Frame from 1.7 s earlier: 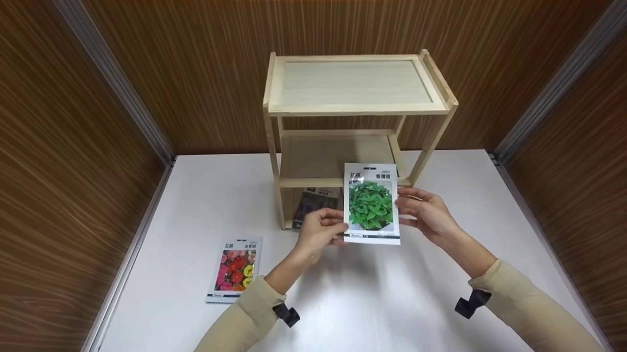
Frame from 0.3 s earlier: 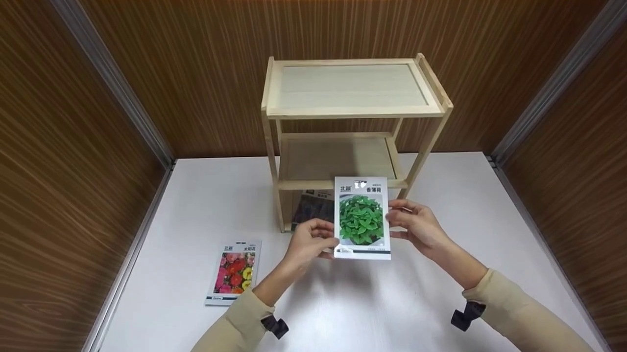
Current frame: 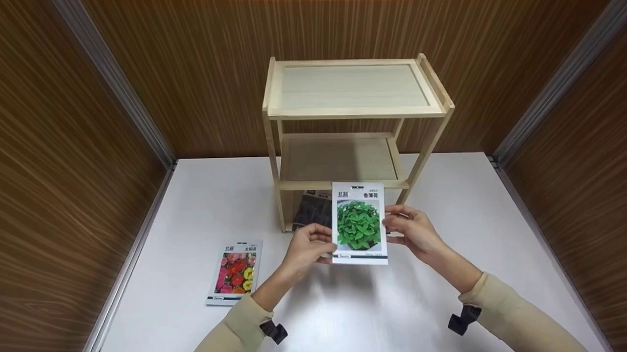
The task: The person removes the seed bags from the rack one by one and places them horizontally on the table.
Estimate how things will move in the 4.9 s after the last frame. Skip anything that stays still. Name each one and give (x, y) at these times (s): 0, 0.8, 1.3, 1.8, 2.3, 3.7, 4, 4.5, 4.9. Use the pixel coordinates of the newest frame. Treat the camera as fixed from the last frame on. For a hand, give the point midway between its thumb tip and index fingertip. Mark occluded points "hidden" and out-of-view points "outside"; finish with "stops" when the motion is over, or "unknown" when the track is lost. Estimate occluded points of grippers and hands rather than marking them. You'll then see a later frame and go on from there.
green mint seed bag: (359, 223) (347, 235) (339, 242) (333, 246) (325, 252) (299, 269) (296, 269) (289, 270) (285, 269)
left hand: (340, 239) (329, 252) (322, 259) (314, 255) (307, 259) (283, 272) (279, 272) (273, 273) (270, 273)
right hand: (389, 215) (377, 226) (370, 233) (363, 236) (354, 242) (328, 260) (323, 259) (316, 262) (314, 263)

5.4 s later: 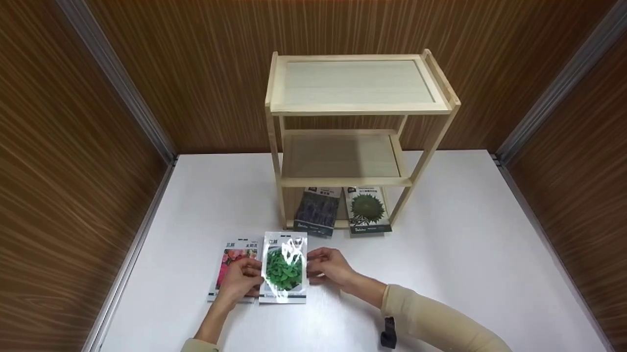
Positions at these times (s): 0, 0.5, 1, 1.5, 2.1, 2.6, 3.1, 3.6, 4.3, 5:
left hand: (268, 270) (269, 272) (270, 271) (272, 260) (288, 242) (296, 230) (303, 227) stops
right hand: (313, 260) (313, 261) (314, 261) (321, 253) (339, 240) (345, 233) (343, 233) (339, 232) stops

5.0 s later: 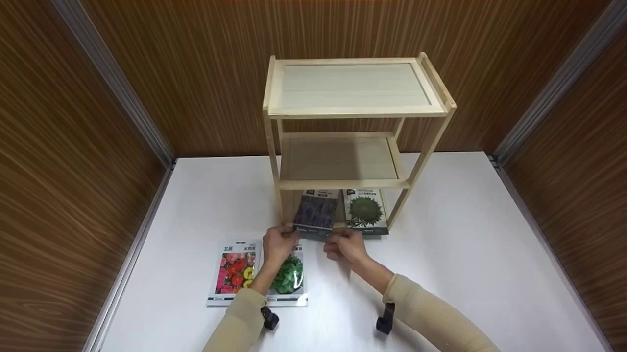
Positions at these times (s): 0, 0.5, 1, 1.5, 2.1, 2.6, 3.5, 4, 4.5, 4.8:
purple lavender seed bag: (316, 212) (317, 212) (318, 215) (318, 225) (318, 229) (317, 234) (322, 240) (326, 243) (330, 247) (333, 252)
left hand: (302, 229) (300, 231) (299, 230) (302, 229) (305, 234) (305, 239) (309, 244) (312, 247) (316, 251) (320, 254)
right hand: (335, 233) (337, 233) (340, 237) (345, 245) (346, 247) (346, 241) (348, 237) (352, 241) (357, 244) (360, 248)

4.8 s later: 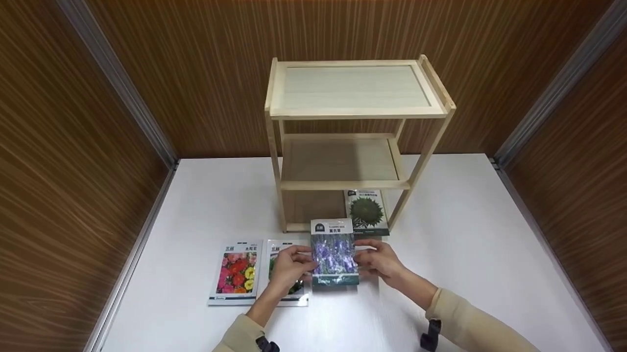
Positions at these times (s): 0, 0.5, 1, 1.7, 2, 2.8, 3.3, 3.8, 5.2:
purple lavender seed bag: (334, 252) (338, 257) (339, 261) (337, 267) (336, 268) stops
left hand: (320, 255) (324, 260) (325, 264) (324, 269) (323, 269) (323, 275) (323, 274) (323, 274) (345, 241)
right hand: (360, 249) (363, 254) (364, 259) (363, 263) (362, 264) (362, 268) (362, 268) (363, 267) (389, 242)

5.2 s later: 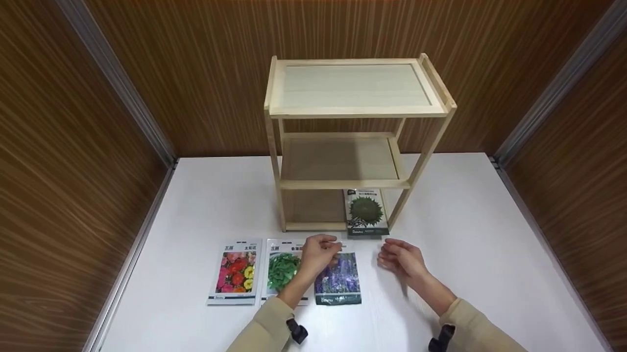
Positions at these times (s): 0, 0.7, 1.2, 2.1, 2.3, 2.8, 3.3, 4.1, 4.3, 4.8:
sunflower seed bag: (365, 210) (365, 210) (365, 210) (365, 214) (365, 217) (364, 222) (364, 225) (364, 232) (365, 233) (366, 238)
left hand: (345, 240) (347, 229) (350, 227) (350, 226) (349, 226) (351, 227) (353, 231) (354, 237) (354, 239) (354, 243)
right hand: (389, 241) (392, 233) (390, 228) (390, 235) (390, 237) (391, 241) (392, 244) (389, 235) stops

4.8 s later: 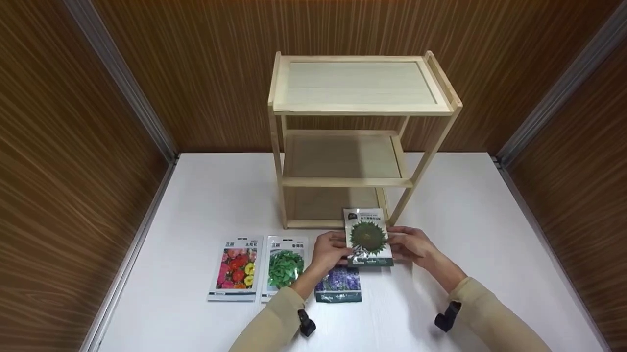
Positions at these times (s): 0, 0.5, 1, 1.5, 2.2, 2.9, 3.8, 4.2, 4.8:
sunflower seed bag: (367, 237) (368, 241) (371, 244) (375, 250) (378, 258) (387, 266) (393, 267) stops
left hand: (355, 241) (356, 246) (358, 250) (362, 255) (365, 264) (373, 270) (379, 271) stops
right hand: (392, 233) (392, 235) (393, 238) (397, 243) (401, 252) (410, 260) (416, 260) stops

